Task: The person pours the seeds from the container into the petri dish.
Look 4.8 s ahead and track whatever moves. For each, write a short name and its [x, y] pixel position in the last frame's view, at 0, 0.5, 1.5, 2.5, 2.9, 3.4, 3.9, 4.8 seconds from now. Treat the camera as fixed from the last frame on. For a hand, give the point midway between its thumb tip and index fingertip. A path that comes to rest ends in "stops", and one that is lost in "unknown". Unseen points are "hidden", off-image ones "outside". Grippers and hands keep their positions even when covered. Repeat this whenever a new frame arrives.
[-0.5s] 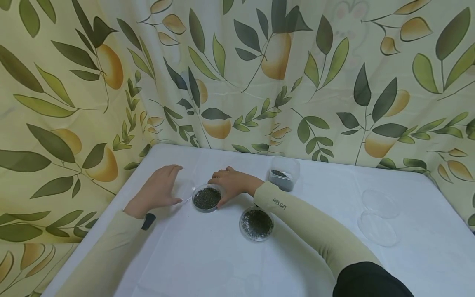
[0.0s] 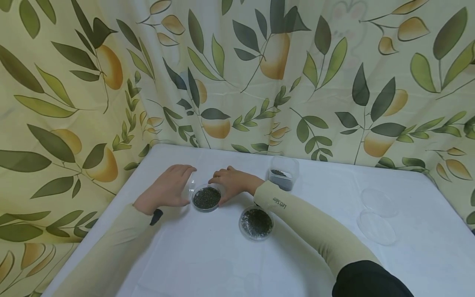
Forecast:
clear round petri lid: [196, 188] [205, 193] [211, 194] stops
left hand: [202, 185] [210, 188] [225, 194] [228, 196] [228, 196] [228, 195] [242, 179] [275, 165]
right hand: [222, 194] [226, 192] [239, 189] [262, 190] [280, 193] [308, 197] [340, 199] [385, 221]

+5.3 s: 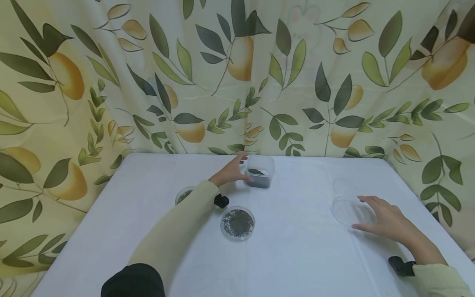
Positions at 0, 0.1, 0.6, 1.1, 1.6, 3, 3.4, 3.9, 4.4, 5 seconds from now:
clear square seed container: [259, 172] [259, 171] [259, 172] [260, 171] [260, 172] [267, 164] [270, 164] [277, 166] [285, 171] [303, 173]
left hand: [259, 166] [260, 166] [261, 169] [262, 169] [263, 170] [270, 164] [271, 164] [279, 166] [286, 170] [305, 171]

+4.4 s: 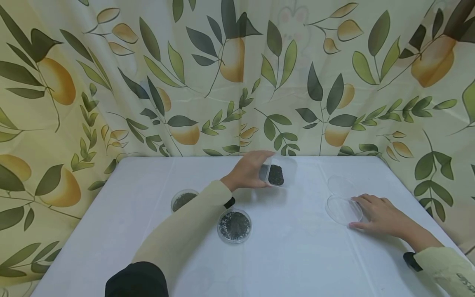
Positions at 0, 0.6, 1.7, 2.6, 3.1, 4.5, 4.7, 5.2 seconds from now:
clear square seed container: [278, 171] [296, 173] [320, 180] [329, 183] [332, 185] [341, 189] stops
left hand: [281, 170] [299, 171] [323, 177] [332, 179] [335, 179] [345, 179] stops

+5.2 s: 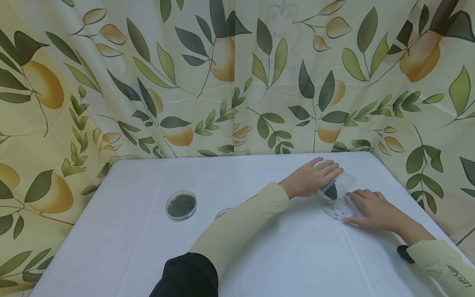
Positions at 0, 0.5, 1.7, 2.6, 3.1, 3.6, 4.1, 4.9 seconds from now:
clear square seed container: [337, 186] hidden [337, 183] [338, 180] [343, 180] [339, 176] [332, 177] [344, 186]

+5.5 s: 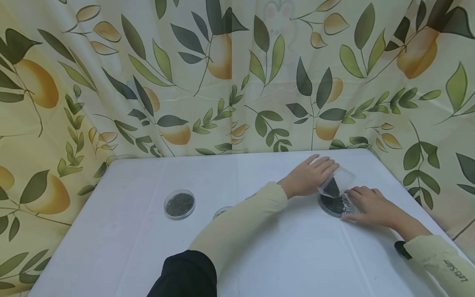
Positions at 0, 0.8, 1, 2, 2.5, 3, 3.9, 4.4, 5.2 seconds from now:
clear square seed container: [335, 182] [304, 166] [295, 165] [278, 169] stops
left hand: [339, 174] [307, 166] [299, 164] [279, 166] [299, 161] [332, 190] [333, 204] stops
right hand: [351, 205] [350, 205] [349, 205] [346, 208] [346, 208] [346, 208] [349, 182] [343, 182] [344, 180]

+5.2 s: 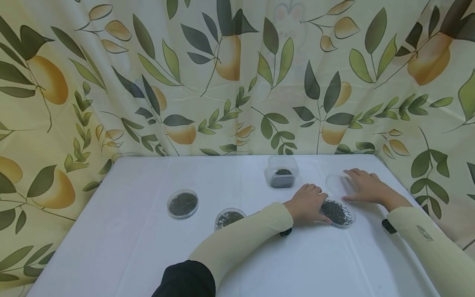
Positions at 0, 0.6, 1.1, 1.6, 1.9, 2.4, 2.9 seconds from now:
clear round petri lid: [341, 186] [352, 189] [358, 195] [352, 198] [344, 202] [337, 207] [335, 207]
right hand: [350, 185] [363, 189] [368, 196] [362, 198] [352, 201] [341, 204] [337, 206]

